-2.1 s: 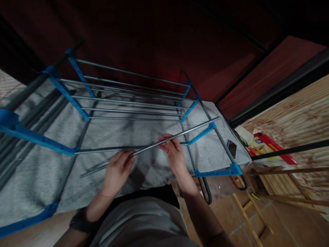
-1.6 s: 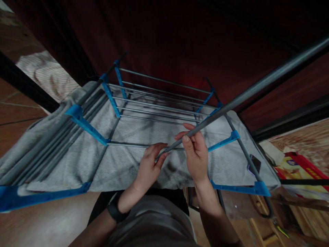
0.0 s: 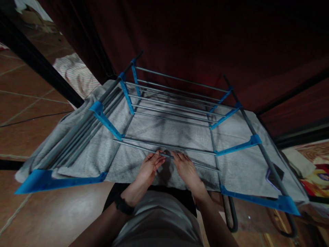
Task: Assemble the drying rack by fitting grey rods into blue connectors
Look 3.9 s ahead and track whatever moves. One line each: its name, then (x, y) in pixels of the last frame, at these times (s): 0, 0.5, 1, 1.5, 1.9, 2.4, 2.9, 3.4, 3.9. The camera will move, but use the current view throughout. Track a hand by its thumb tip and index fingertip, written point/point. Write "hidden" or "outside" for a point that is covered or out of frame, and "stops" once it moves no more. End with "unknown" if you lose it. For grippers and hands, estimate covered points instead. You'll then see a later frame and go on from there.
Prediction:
grey metal rod: (166, 154) (158, 151) (159, 154) (160, 154) (160, 155) (164, 157) (167, 158) stops
left hand: (162, 152)/(159, 154) (143, 152)/(142, 151) (145, 152)/(145, 150) (144, 151)/(145, 151) (148, 154)/(145, 153) (143, 152)/(141, 153) (144, 153)/(143, 151) (134, 150)/(132, 151) (134, 149)/(132, 150)
right hand: (178, 162)/(171, 153) (198, 163)/(197, 153) (204, 162)/(204, 162) (206, 161)/(208, 166) (205, 162)/(207, 163) (210, 163)/(212, 163) (208, 164)/(209, 163) (210, 163)/(213, 163) (207, 161)/(209, 161)

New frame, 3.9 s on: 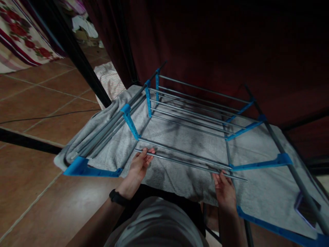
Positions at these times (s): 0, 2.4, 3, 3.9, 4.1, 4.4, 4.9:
right hand: (222, 174)/(224, 174) (242, 172)/(241, 171) (246, 165)/(244, 167) (241, 155)/(241, 155) (244, 154)/(242, 154) (249, 154)/(241, 153) (236, 154)/(235, 156)

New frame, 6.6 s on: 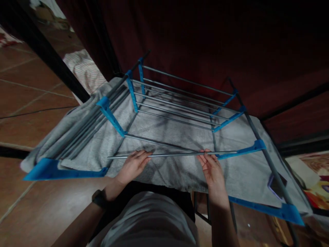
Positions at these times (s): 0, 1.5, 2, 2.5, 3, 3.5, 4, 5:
grey metal rod: (170, 154) (171, 156) (171, 158) (170, 156) (168, 154) (170, 154) (174, 151) (192, 141)
left hand: (150, 159)/(153, 155) (150, 156)/(156, 153) (157, 159)/(166, 155) (156, 159)/(166, 154) (157, 156)/(161, 154) (158, 157)/(158, 153) (158, 155)/(158, 152) (180, 150)/(180, 147)
right hand: (205, 154)/(208, 154) (202, 160)/(202, 160) (198, 161)/(198, 162) (202, 162)/(202, 161) (207, 159)/(207, 158) (220, 159)/(221, 159) (225, 151)/(224, 150) (197, 139)/(195, 135)

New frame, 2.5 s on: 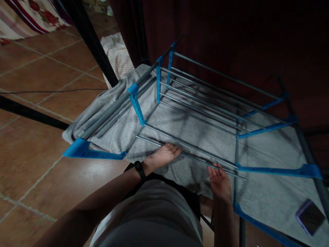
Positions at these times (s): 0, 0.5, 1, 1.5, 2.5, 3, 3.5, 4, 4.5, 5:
grey metal rod: (185, 154) (184, 152) (187, 152) (193, 151) (220, 146) (258, 130) (195, 128) (187, 146) (181, 152) (174, 147)
left hand: (171, 154)/(182, 151) (173, 151)/(176, 150) (174, 152)/(174, 149) (175, 151)/(174, 147) (203, 152)/(201, 149) (187, 143)/(186, 141) (187, 142)/(186, 140) (186, 150)/(185, 146) (176, 147)/(176, 149) (165, 143)/(168, 143)
right hand: (219, 168)/(219, 167) (227, 167)/(226, 166) (244, 171)/(244, 171) (256, 165)/(254, 164) (228, 147)/(225, 140) (243, 141)/(242, 133) (210, 149)/(208, 141) (196, 155)/(191, 148) (195, 162)/(192, 154) (225, 173)/(233, 172)

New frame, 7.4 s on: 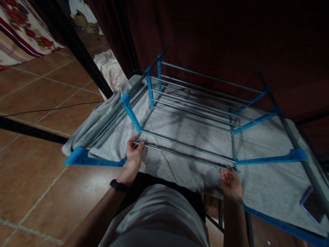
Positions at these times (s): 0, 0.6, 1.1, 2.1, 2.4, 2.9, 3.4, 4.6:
left hand: (144, 142)/(136, 138) (147, 148)/(147, 141) (150, 150)/(155, 147) (169, 159)/(175, 156) (168, 159)/(175, 156) (165, 158)/(174, 156) (164, 156)/(170, 154) (165, 157)/(169, 155)
right hand: (231, 169)/(232, 170) (224, 168)/(224, 167) (226, 168)/(225, 168) (220, 169)/(222, 167) (220, 169)/(222, 168) (220, 166)/(221, 170) (223, 166)/(223, 165) (230, 160)/(232, 160)

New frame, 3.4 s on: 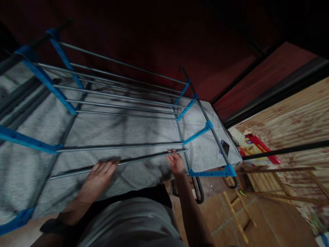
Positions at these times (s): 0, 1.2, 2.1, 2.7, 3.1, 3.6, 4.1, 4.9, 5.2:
grey metal rod: (135, 160) (135, 158) (133, 152) (130, 151) (129, 146) (128, 140) (129, 140) (132, 141) (133, 142)
left hand: (110, 172)/(119, 165) (110, 172)/(116, 167) (113, 163)/(117, 158) (111, 156)/(116, 151) (112, 152)/(116, 146) (113, 143)/(117, 140) (113, 144)/(118, 142) (114, 146)/(118, 144) (114, 147)/(119, 144)
right hand: (174, 153)/(174, 152) (177, 146)/(179, 145) (179, 142)/(180, 142) (188, 144)/(190, 140) stops

